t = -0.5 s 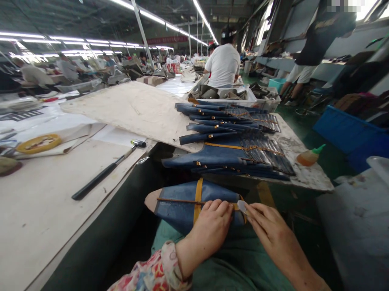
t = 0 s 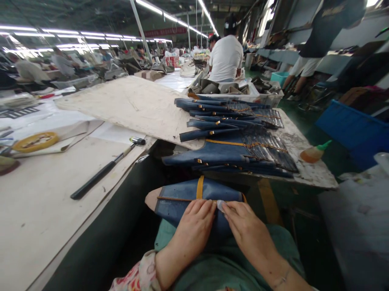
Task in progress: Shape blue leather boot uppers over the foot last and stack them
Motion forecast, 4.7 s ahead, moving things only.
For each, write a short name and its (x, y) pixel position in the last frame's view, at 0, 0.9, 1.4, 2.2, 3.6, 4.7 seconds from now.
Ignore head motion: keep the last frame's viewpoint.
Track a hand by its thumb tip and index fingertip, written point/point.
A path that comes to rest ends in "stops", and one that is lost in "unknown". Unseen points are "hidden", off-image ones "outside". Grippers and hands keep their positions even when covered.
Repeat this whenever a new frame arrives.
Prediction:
blue leather boot upper with tan strips: (200, 203) (203, 208) (203, 209) (203, 209) (205, 209) (199, 211)
black-handled hammer: (111, 165) (111, 165) (111, 165) (111, 165) (114, 166) (158, 246)
small gray smoothing tool: (221, 206) (203, 207) (201, 207) (194, 203) (195, 210) (220, 216)
left hand: (210, 218)/(218, 204) (190, 219)/(196, 208) (192, 221)/(199, 210) (181, 219)/(187, 206) (91, 185)/(89, 180) (144, 269)/(149, 267)
right hand: (229, 216)/(220, 206) (208, 212)/(199, 206) (208, 213)/(199, 207) (206, 210)/(193, 205) (211, 216)/(194, 210) (231, 231)/(219, 217)

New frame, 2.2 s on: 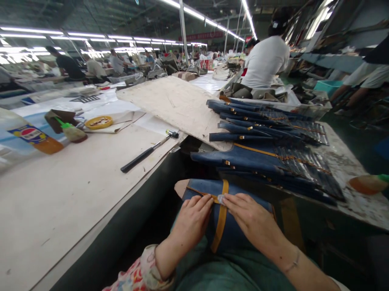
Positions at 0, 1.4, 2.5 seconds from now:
black-handled hammer: (151, 150) (149, 151) (187, 231)
small gray smoothing tool: (222, 199) (222, 206) (247, 219)
left hand: (208, 211)/(214, 200) (136, 162)/(134, 159) (177, 242)/(177, 243)
right hand: (234, 209)/(221, 201) (238, 216)/(220, 206) (259, 237)/(246, 220)

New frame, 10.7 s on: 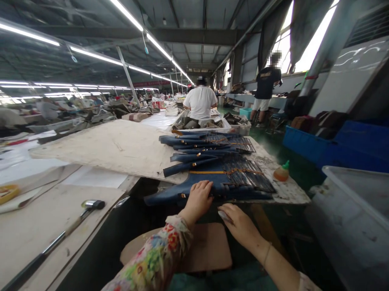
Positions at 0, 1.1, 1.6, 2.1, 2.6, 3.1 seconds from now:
blue leather boot upper with tan strips: (210, 179) (186, 120) (134, 184) (183, 260) (183, 262) (189, 260)
small gray smoothing tool: (224, 216) (232, 171) (213, 175) (240, 226) (220, 232) (250, 278)
left hand: (211, 198)/(214, 186) outside/(61, 88) (16, 228)/(36, 208) (134, 289)/(138, 255) (152, 251)/(158, 229) (194, 260)/(204, 241)
right hand: (223, 214)/(216, 210) (219, 173)/(218, 170) (192, 183)/(198, 176) (230, 233)/(234, 230) (218, 229)/(209, 221) (241, 276)/(233, 257)

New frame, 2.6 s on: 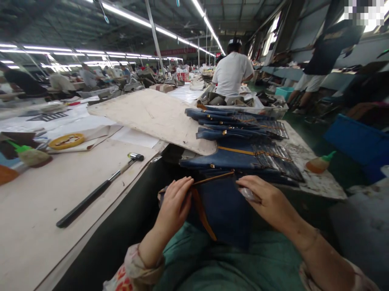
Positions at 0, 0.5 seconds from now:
small gray smoothing tool: (248, 194) (265, 236)
left hand: (187, 194)/(192, 180) (217, 210)/(227, 199)
right hand: (246, 192)/(237, 185) (257, 233)/(250, 219)

